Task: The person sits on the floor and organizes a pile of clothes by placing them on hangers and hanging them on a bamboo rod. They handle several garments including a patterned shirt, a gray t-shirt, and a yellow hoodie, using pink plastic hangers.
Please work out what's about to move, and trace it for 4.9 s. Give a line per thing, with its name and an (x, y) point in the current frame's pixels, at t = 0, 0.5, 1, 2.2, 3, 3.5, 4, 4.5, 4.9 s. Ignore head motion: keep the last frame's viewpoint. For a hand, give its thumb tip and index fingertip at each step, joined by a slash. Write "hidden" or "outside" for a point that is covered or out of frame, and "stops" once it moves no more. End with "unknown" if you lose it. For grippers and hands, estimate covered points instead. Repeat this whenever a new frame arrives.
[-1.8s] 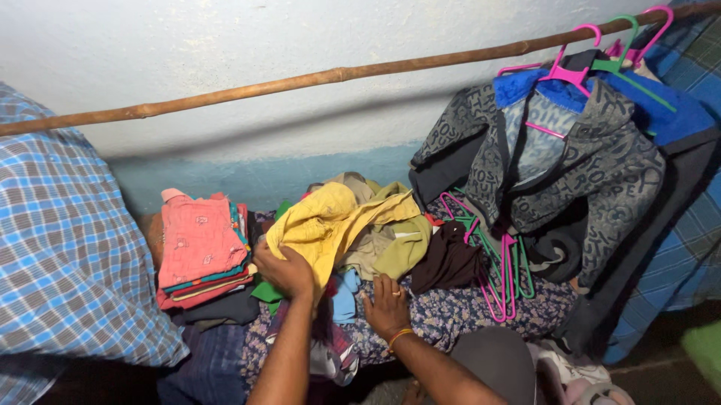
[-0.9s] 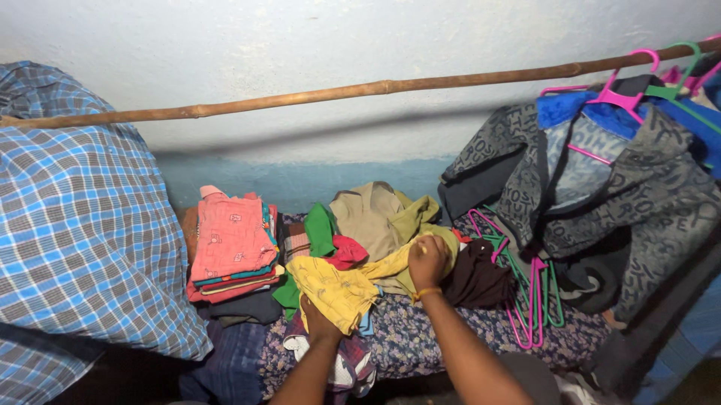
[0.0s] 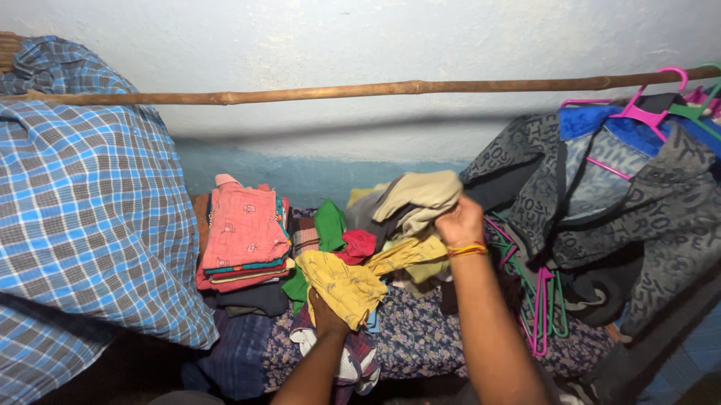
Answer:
yellow patterned shirt: (347, 283) (335, 281) (387, 356) stops
khaki and gray hooded shirt: (411, 202) (398, 265) (361, 261) (350, 271) (364, 278) (378, 302) (400, 272) (385, 288) (380, 270)
left hand: (361, 298)/(345, 274) (361, 300)/(347, 274) (334, 298)/(343, 286) (329, 215)/(311, 175) (274, 183)/(231, 140) (373, 250)/(365, 226) (360, 311)/(345, 309) (257, 250)/(278, 247) (255, 215)/(276, 218)
right hand: (459, 187)/(447, 175) (444, 201)/(426, 194) (351, 297)/(334, 289) (406, 266)/(403, 263) (428, 271)/(440, 235) (418, 233)/(404, 225) (479, 212)/(450, 200) (498, 223)/(487, 217) (491, 209)/(495, 211)

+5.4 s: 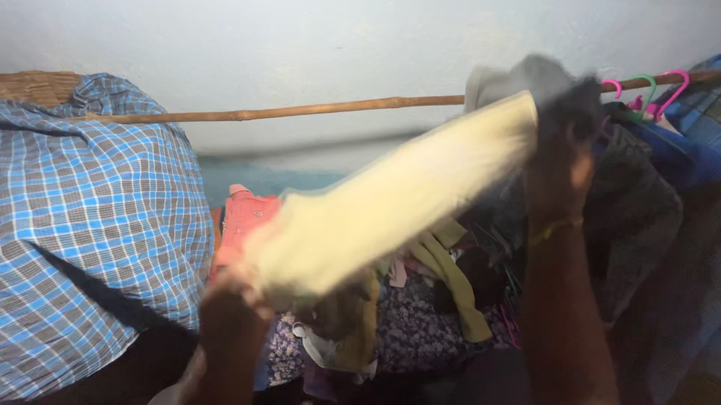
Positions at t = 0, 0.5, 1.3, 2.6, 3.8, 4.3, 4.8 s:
khaki and gray hooded shirt: (400, 202) (390, 297) (371, 297) (503, 230) (361, 291) (378, 286) (381, 286)
left hand: (281, 244)/(286, 235) (424, 390)/(420, 388) (433, 349)/(411, 309) (384, 199)/(405, 172) (300, 260)/(298, 249) (301, 251)/(295, 255) (346, 238)/(337, 227)
right hand: (570, 120)/(562, 107) (500, 244)/(490, 247) (432, 282)/(428, 272) outside (396, 238)/(398, 215) (454, 230)/(457, 229) (400, 256)/(405, 237)

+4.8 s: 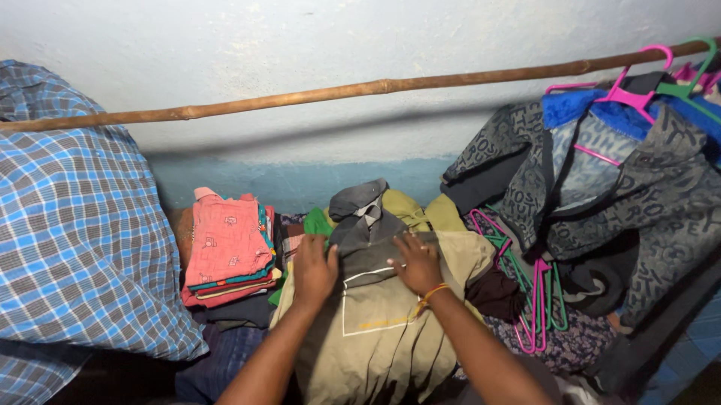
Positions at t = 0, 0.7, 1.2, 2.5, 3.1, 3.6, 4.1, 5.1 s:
khaki and gray hooded shirt: (374, 304) (379, 307) (375, 314) (380, 317) (380, 317) (380, 317) (374, 321) (390, 291)
pink plastic hanger: (531, 304) (531, 304) (531, 304) (549, 291) (553, 314) (530, 325) (453, 300) (494, 210)
left hand: (330, 253)/(320, 241) (342, 170)/(328, 167) (386, 296)/(379, 270) (383, 319)/(375, 290) (384, 319)/(375, 288) (374, 335)/(368, 305) (310, 299)/(296, 294) (283, 210)/(272, 197)
right hand: (394, 264)/(400, 240) (387, 280)/(400, 256) (388, 284)/(400, 262) (515, 302)/(515, 298) (555, 313)/(554, 304) (550, 344)/(549, 341) (443, 314)/(453, 304) (500, 217)/(508, 218)

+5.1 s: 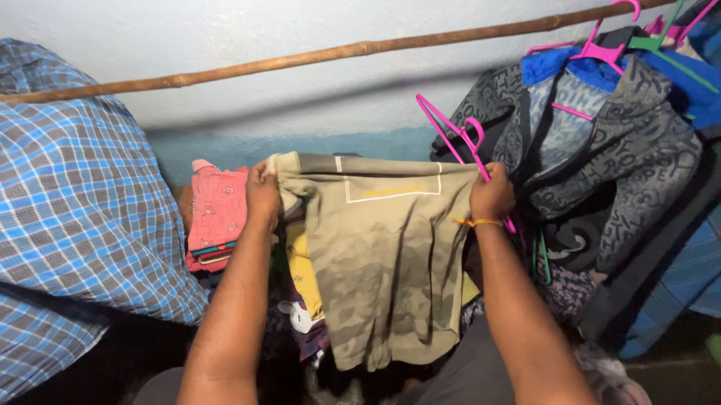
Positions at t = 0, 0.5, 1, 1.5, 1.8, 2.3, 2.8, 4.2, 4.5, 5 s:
khaki and gray hooded shirt: (381, 247) (395, 253) (396, 249) (399, 249) (399, 250) (397, 246) (398, 249) (395, 238) (376, 239) (385, 225)
pink plastic hanger: (464, 152) (457, 237) (477, 303) (461, 280) (469, 305) (493, 327) (461, 271) (398, 251) (435, 199) (365, 223)
left hand: (279, 173)/(269, 162) (391, 346)/(391, 323) (382, 348)/(386, 339) (389, 349)/(392, 332) (385, 321)/(386, 317) (366, 283)/(365, 283) (396, 334)/(400, 320) (373, 264)/(376, 261) (344, 248)/(338, 237) (350, 228)/(348, 225)
right hand: (478, 173)/(486, 173) (492, 255)/(486, 256) (524, 322)/(516, 317) (507, 310)/(503, 307) (515, 320)/(510, 315) (530, 334)/(529, 330) (502, 308)/(497, 299) (416, 316)/(429, 296) (447, 265)/(454, 262) (369, 292)/(383, 275)

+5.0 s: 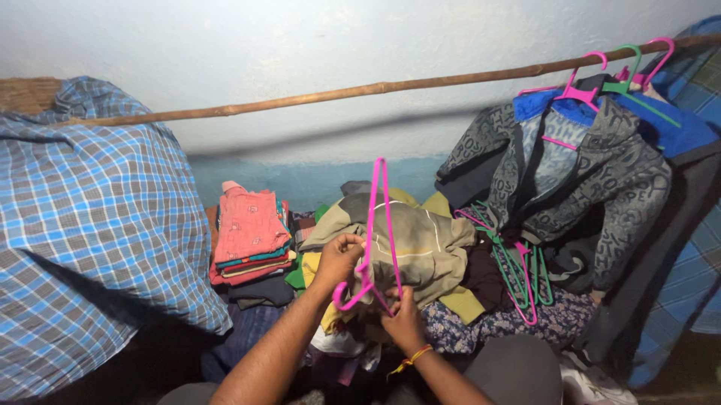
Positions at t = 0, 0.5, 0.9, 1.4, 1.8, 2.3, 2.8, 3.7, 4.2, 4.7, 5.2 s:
khaki and gray hooded shirt: (394, 247) (377, 233) (391, 210) (377, 258) (380, 262) (379, 261) (370, 254) (374, 254) (364, 250) (364, 259) (372, 253)
pink plastic hanger: (377, 242) (454, 176) (471, 115) (474, 209) (459, 216) (431, 329) (415, 303) (399, 313) (411, 330) (402, 327) (394, 314)
left hand: (363, 246)/(362, 244) (327, 263)/(331, 245) (307, 193)/(308, 179) (322, 295)/(330, 282) (350, 308)/(344, 304) (325, 243)/(326, 251) (376, 280)/(370, 282) (361, 280)/(367, 273) (379, 271)/(391, 253) (369, 295)/(370, 284) (372, 229)/(379, 234)
right hand: (379, 310)/(392, 294) (442, 240)/(451, 238) (479, 163)/(488, 163) (482, 250)/(487, 246) (475, 273)/(481, 265) (483, 362)/(470, 335) (421, 327)/(418, 318) (420, 331)/(413, 341) (421, 335)/(411, 336) (414, 342)/(405, 333) (412, 336)/(410, 320)

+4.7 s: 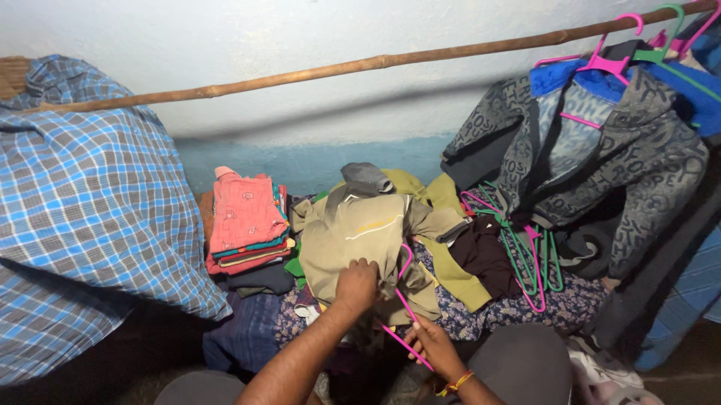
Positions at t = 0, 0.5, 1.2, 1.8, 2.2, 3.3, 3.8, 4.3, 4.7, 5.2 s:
khaki and gray hooded shirt: (363, 242) (370, 237) (376, 248) (378, 241) (388, 250) (375, 261) (371, 260) (368, 266) (369, 269) (364, 257)
pink plastic hanger: (403, 309) (395, 298) (437, 334) (446, 325) (446, 335) (440, 338) (419, 320) (351, 287) (352, 289) (382, 291)
left hand: (369, 278)/(369, 268) (369, 212)/(377, 216) (401, 302)/(411, 278) (415, 304)/(395, 261) (344, 229)/(343, 236) (331, 214)/(322, 215) (367, 215)/(362, 219) (348, 231)/(349, 231) (369, 260)/(359, 240) (380, 305)/(379, 289)
right hand: (416, 324)/(406, 315) (413, 320)/(411, 303) (443, 297)/(431, 295) (445, 286)/(433, 283) (444, 297)/(432, 292) (433, 301)/(421, 301) (408, 289)/(409, 301) (395, 294)/(400, 304) (397, 292)/(398, 305) (418, 276)/(417, 279)

